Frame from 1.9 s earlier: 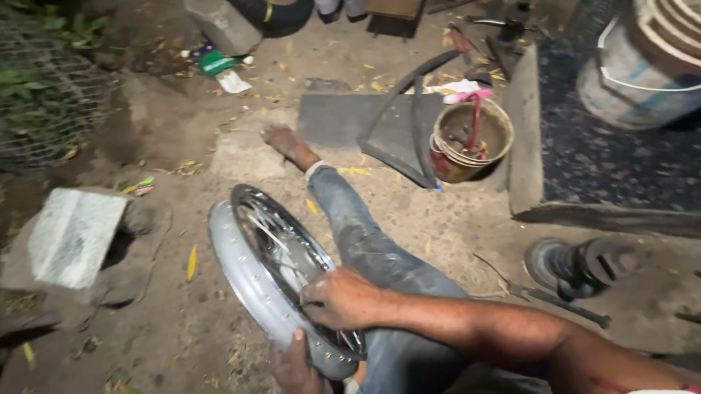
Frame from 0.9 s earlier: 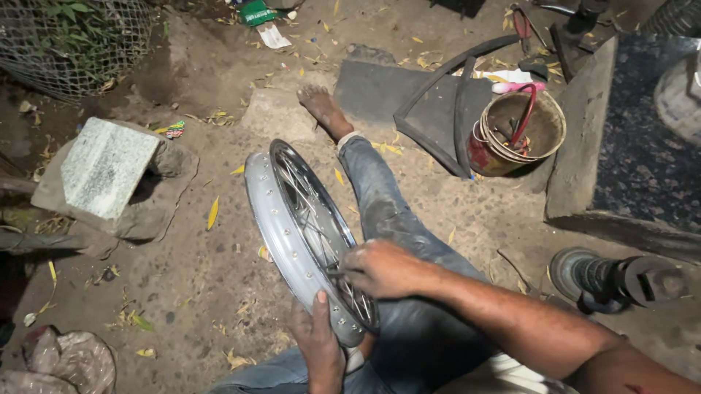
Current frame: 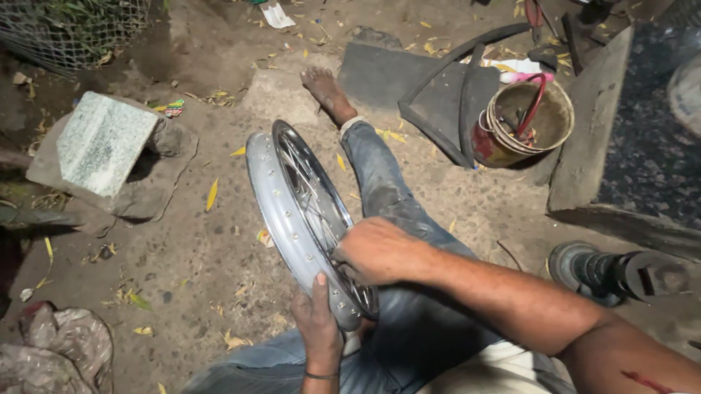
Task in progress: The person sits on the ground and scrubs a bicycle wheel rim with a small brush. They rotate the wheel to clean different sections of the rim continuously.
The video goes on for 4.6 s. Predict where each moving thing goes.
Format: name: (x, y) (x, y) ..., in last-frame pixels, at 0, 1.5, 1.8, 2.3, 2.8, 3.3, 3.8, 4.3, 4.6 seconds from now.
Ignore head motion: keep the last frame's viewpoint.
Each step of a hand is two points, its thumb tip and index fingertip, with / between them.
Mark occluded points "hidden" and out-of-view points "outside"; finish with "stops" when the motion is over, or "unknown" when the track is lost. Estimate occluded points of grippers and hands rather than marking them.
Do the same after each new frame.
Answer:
small flat metal tool: (335, 259) (346, 262) (341, 257) (323, 226) (359, 276) (358, 260) (328, 232) (349, 279) (357, 268)
left hand: (320, 277)/(330, 270) (320, 271)/(333, 276) (318, 271)/(329, 267) (319, 274)/(325, 260) (306, 261)/(313, 255) (315, 273)/(315, 257) (320, 273)/(321, 259) (329, 282)/(323, 259) (329, 283)/(324, 264)
right hand: (354, 265)/(357, 256) (343, 266)/(359, 260) (334, 260)/(345, 256) (315, 226)/(316, 228) (348, 279)/(363, 292) (360, 259)/(366, 258) (313, 213)/(320, 213) (355, 278)/(352, 275) (351, 271)/(357, 268)

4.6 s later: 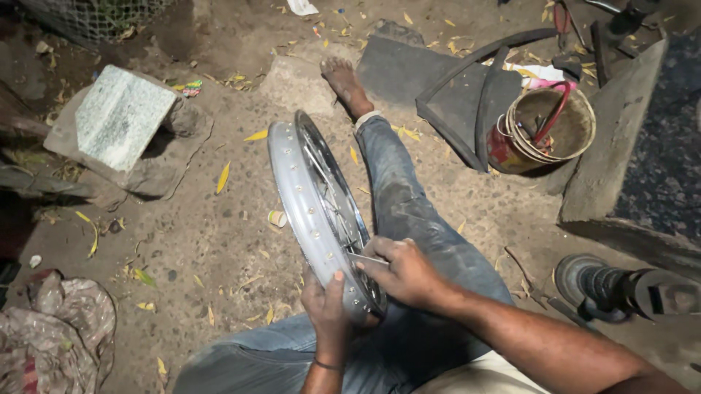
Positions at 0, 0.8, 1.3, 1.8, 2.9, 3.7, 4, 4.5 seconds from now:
small flat metal tool: (368, 260) (350, 250) (371, 273) (356, 255) (356, 256) (344, 219) (367, 267) (361, 245)
left hand: (338, 273)/(334, 254) (338, 276)/(335, 258) (337, 275)/(337, 260) (334, 271)/(336, 257) (318, 258)/(331, 252) (330, 261)/(341, 257) (333, 261)/(340, 254) (335, 273)/(340, 261)
right hand: (362, 262)/(367, 260) (353, 260)/(353, 247) (368, 277)/(373, 266) (364, 259)/(366, 251) (364, 261)/(368, 258) (338, 213)/(341, 221) (365, 269)/(368, 274) (372, 251)/(373, 244)

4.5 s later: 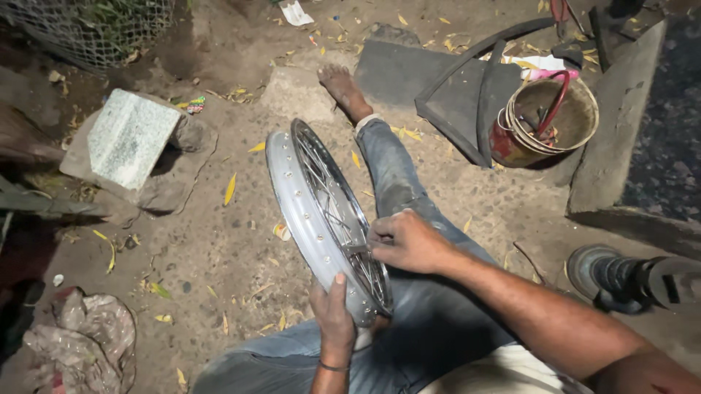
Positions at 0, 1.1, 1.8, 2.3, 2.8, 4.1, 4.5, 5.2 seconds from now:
small flat metal tool: (359, 248) (347, 241) (360, 255) (362, 271) (348, 250) (360, 259) (351, 253) (362, 255)
left hand: (335, 277)/(340, 265) (333, 282)/(342, 270) (331, 281)/(332, 261) (329, 268)/(337, 256) (332, 276)/(334, 262) (350, 293)/(345, 276) (351, 295)/(348, 278) (329, 278)/(339, 267)
right hand: (370, 253)/(371, 247) (351, 246)/(360, 241) (357, 247)/(372, 247) (358, 270)/(359, 267) (343, 259)/(339, 250) (361, 270)/(356, 260) (360, 266)/(359, 255) (366, 260)/(373, 259)

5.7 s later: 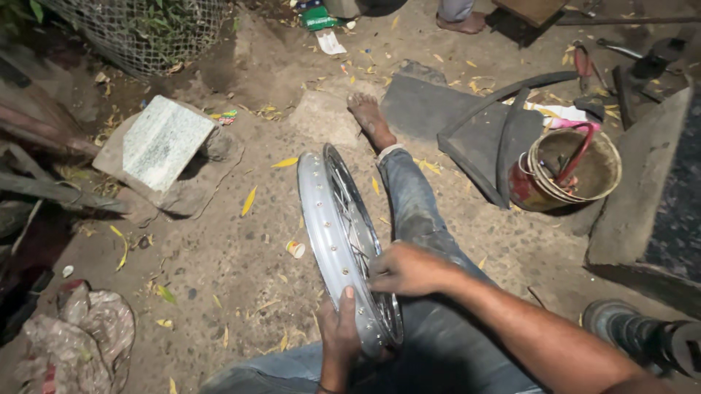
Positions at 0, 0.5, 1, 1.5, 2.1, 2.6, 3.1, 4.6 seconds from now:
small flat metal tool: (377, 276) (377, 268) (378, 293) (377, 282) (372, 268) (376, 285) (389, 320) (375, 285)
left hand: (348, 290)/(357, 284) (346, 292)/(358, 286) (348, 298)/(341, 282) (347, 303)/(355, 297) (351, 304)/(356, 289) (349, 302)/(360, 290) (341, 302)/(347, 277) (356, 314)/(341, 286)
right hand: (377, 287)/(381, 281) (370, 264)/(382, 269) (376, 290)/(379, 288) (379, 291)/(389, 285) (366, 251)/(378, 259) (378, 276)/(388, 277) (380, 318)/(390, 321) (376, 289)/(372, 282)

